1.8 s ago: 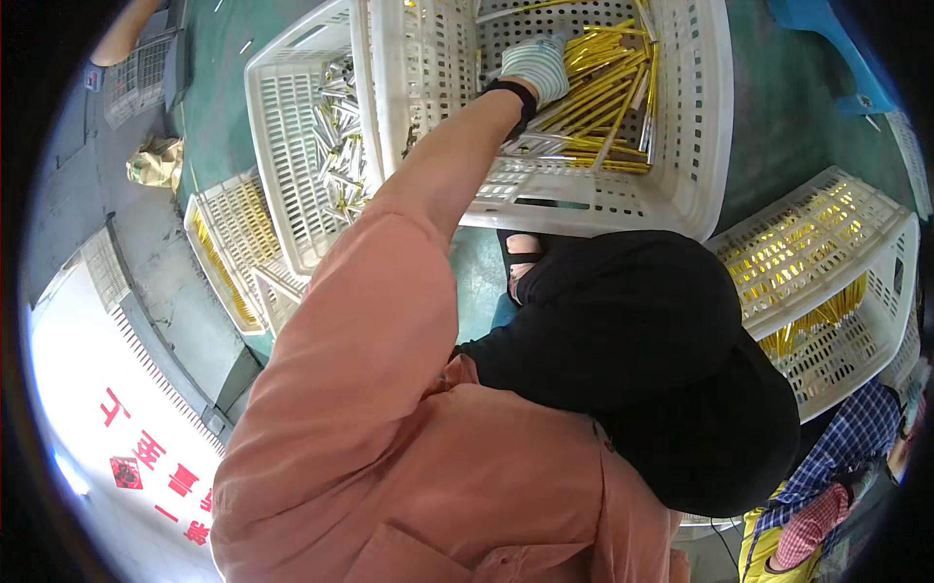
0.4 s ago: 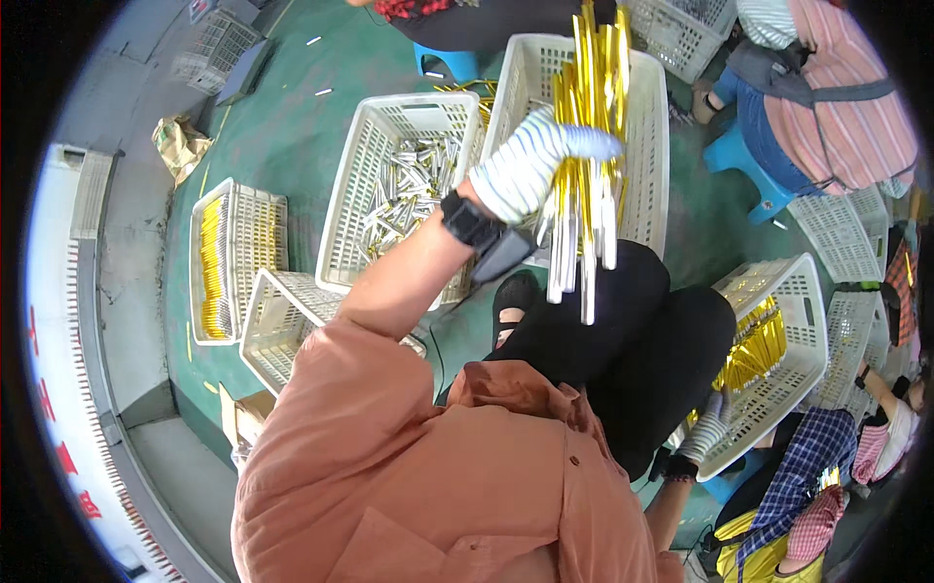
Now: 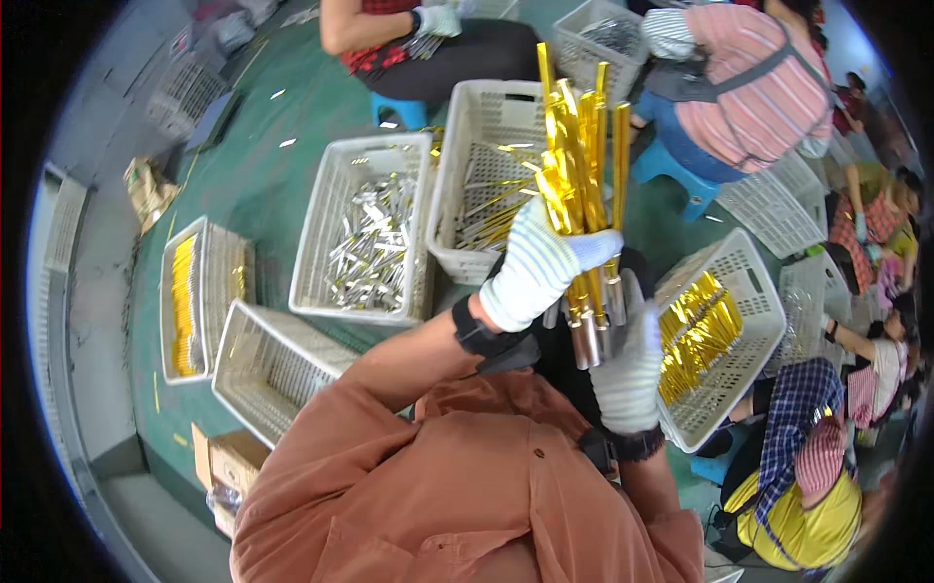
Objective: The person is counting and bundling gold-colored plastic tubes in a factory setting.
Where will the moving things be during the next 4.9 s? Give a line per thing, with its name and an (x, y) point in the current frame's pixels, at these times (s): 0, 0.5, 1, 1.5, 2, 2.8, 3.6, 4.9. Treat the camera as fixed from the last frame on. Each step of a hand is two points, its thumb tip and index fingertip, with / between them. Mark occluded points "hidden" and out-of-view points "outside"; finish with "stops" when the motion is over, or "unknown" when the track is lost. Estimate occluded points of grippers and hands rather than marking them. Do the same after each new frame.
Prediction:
bundle of gold tubes with silver ends: (581, 204) (525, 310) (545, 356) (564, 360) (605, 325) (557, 375) (558, 404) (533, 402)
left hand: (615, 240)/(604, 210) (539, 356)/(544, 313) (540, 411)/(557, 371) (544, 414)/(567, 378) (599, 383)/(618, 345) (528, 410)/(538, 380) (527, 422)/(541, 386) (535, 342)/(523, 327)
right hand: (659, 302)/(618, 275) (587, 378)/(555, 356) (548, 361)/(552, 315) (563, 350)/(557, 333) (615, 299)/(615, 281) (547, 405)/(528, 382) (599, 437)/(587, 421) (555, 351)/(556, 351)

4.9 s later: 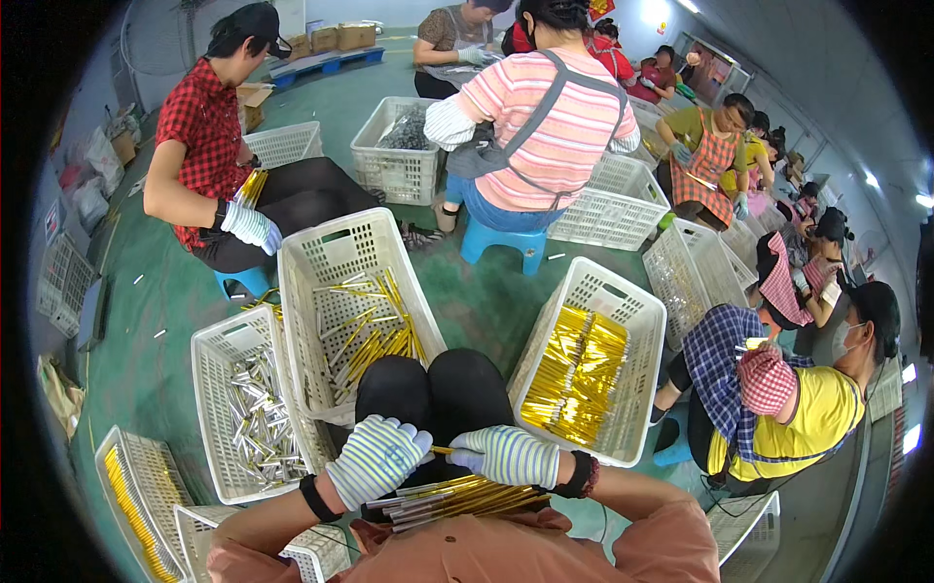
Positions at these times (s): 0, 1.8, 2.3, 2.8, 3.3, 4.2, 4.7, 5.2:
bundle of gold tubes with silver ends: (460, 500) (460, 500) (460, 500) (460, 500) (475, 503) (463, 499) (463, 499) (479, 499)
handful of gold tubes with white tips: (445, 450) (560, 432) (517, 442) (430, 450) (524, 423) (504, 520) (574, 411) (510, 433)
left hand: (430, 457)/(414, 449) (356, 468)/(347, 452) (374, 490)/(373, 465) (408, 464)/(398, 444) (430, 499)/(428, 484) (439, 540)/(431, 516) (289, 432)/(271, 414) (441, 514)/(433, 495)
right hand: (451, 458)/(455, 454) (547, 445)/(544, 430) (493, 451)/(487, 438) (424, 465)/(429, 458) (517, 434)/(510, 419) (491, 532)/(477, 512) (558, 423)/(552, 404) (501, 440)/(495, 428)

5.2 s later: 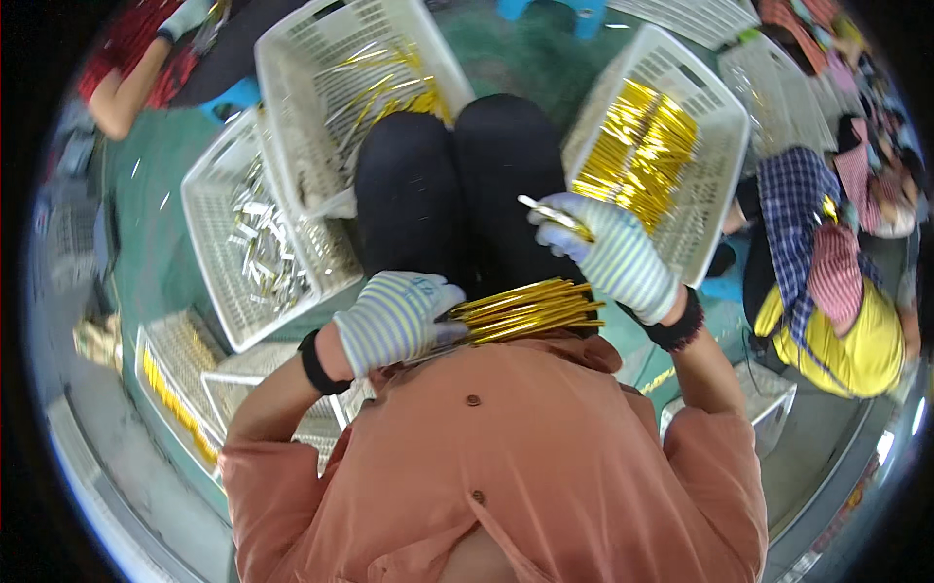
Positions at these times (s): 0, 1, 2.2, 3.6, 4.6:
bundle of gold tubes with silver ends: (511, 315) (527, 291) (520, 294) (517, 288) (498, 305)
handful of gold tubes with white tips: (562, 220) (630, 175) (656, 181) (662, 170) hidden
left hand: (462, 330)/(454, 301) (467, 306)/(464, 288) (462, 316)/(451, 297) (469, 309)/(451, 298) (444, 299)/(451, 273)
right hand: (549, 230)/(541, 211) (641, 167)/(637, 163) (649, 192)/(646, 191) (651, 186)/(660, 176) (486, 263)/(471, 236)

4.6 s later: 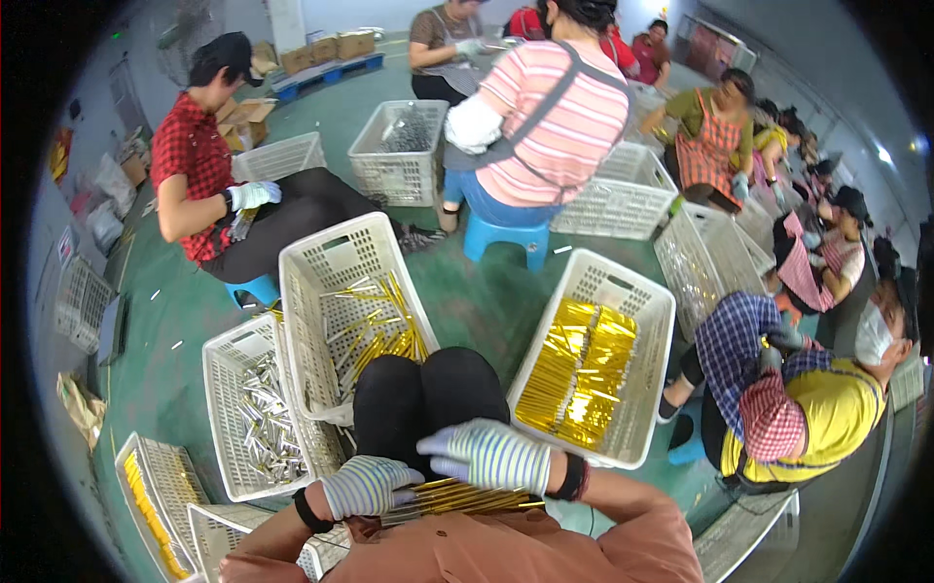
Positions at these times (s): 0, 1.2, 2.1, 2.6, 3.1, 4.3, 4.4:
bundle of gold tubes with silver ends: (455, 498) (466, 502) (460, 505) (458, 505) (426, 513) stops
handful of gold tubes with white tips: hidden (506, 430) (525, 437) (479, 474) (451, 502) (460, 514) (461, 517)
left hand: (413, 494)/(418, 476) (415, 512)/(417, 487) (398, 497)/(388, 487) (423, 508)/(422, 493) (414, 501)/(417, 491) (390, 527)/(392, 506) (389, 528)/(389, 507)
right hand: (437, 466)/(427, 449) (498, 450)/(492, 443) (510, 455)/(509, 440) (473, 481)/(460, 462) (457, 502)/(464, 498) (464, 514)/(457, 503) (466, 513)/(457, 502)

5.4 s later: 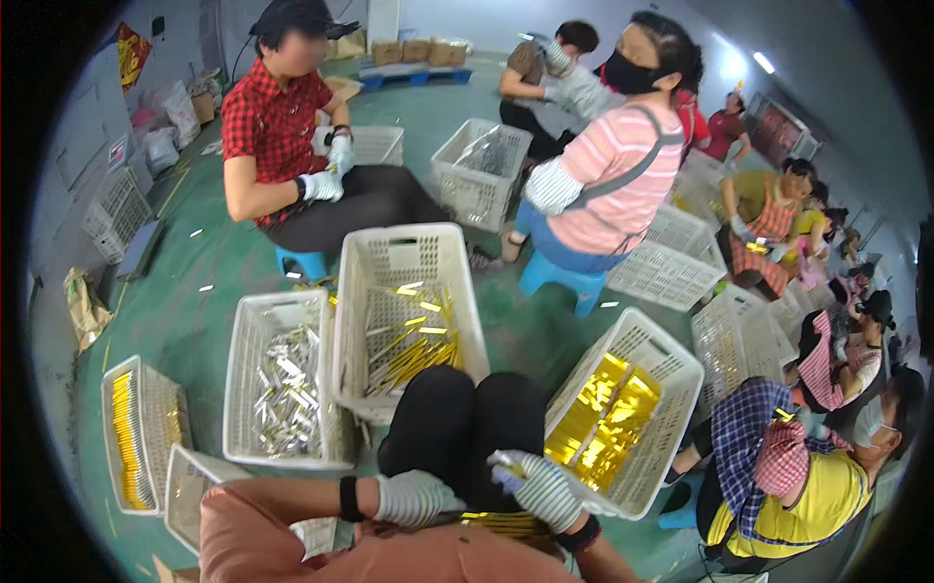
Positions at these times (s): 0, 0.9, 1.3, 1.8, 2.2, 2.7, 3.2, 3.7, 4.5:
bundle of gold tubes with silver ends: (499, 523) (497, 508) (497, 508) (497, 508) (497, 508) (482, 516) (456, 529) (456, 529) (447, 543)
handful of gold tubes with white tips: (511, 466) (493, 487) (494, 481) (491, 520) (586, 468) (514, 482) (482, 533) (618, 475) (572, 420)
left hand: (445, 516)/(459, 508) (458, 492)/(455, 483) (457, 473)/(453, 461) (451, 506)/(449, 500) (419, 423)/(419, 414) (450, 513)/(441, 502) (455, 530)/(448, 516) (384, 383)/(385, 366) (451, 511)/(463, 490)
right hand: (495, 471)/(493, 458) (485, 489)/(479, 473) (491, 487)/(492, 481) (495, 522)/(490, 508) (561, 467)/(550, 459) (504, 488)/(498, 471) (483, 533)/(480, 522) (607, 472)/(607, 470) (590, 419)/(583, 417)

